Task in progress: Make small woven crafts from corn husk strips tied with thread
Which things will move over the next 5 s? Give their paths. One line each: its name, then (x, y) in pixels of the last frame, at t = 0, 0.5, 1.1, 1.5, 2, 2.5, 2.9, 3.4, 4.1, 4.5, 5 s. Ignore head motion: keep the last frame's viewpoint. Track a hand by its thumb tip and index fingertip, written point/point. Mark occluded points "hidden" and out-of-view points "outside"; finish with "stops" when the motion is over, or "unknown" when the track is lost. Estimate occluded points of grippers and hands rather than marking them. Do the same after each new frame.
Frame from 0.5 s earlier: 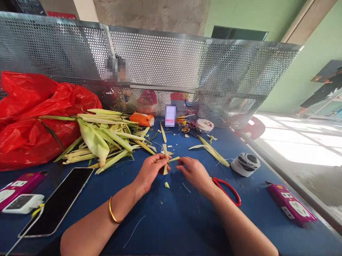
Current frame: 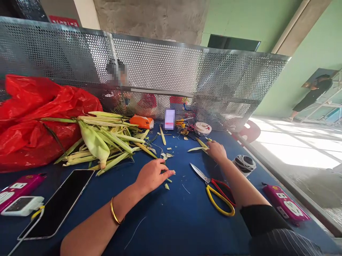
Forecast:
long pale corn husk strip: (206, 147) (203, 149) (163, 165) (156, 156) (159, 153) (166, 152) (172, 153) (189, 155) (182, 164) (181, 166) (173, 167)
left hand: (174, 171)/(170, 173) (169, 157)/(170, 155) (162, 150)/(163, 153) (151, 144)/(151, 150) (151, 144)/(149, 149) (154, 147)/(153, 150) (161, 153)/(161, 153) (169, 159)/(170, 162) (181, 173)/(178, 176) (181, 174)/(178, 179) (180, 173)/(178, 180)
right hand: (208, 149)/(205, 147) (191, 132)/(188, 138) (167, 174)/(172, 177) (177, 165)/(179, 166) (181, 156)/(184, 159) (193, 150)/(195, 151) (185, 153)/(179, 151) (188, 149)/(189, 152) (181, 155)/(182, 161) (187, 152)/(187, 158) (181, 156)/(181, 164)

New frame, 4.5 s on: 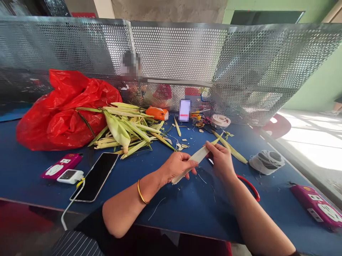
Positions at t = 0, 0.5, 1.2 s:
left hand: (199, 163)/(196, 167) (197, 161)/(195, 167) (188, 149)/(189, 153)
right hand: (205, 142)/(204, 148) (199, 145)/(198, 153) unknown

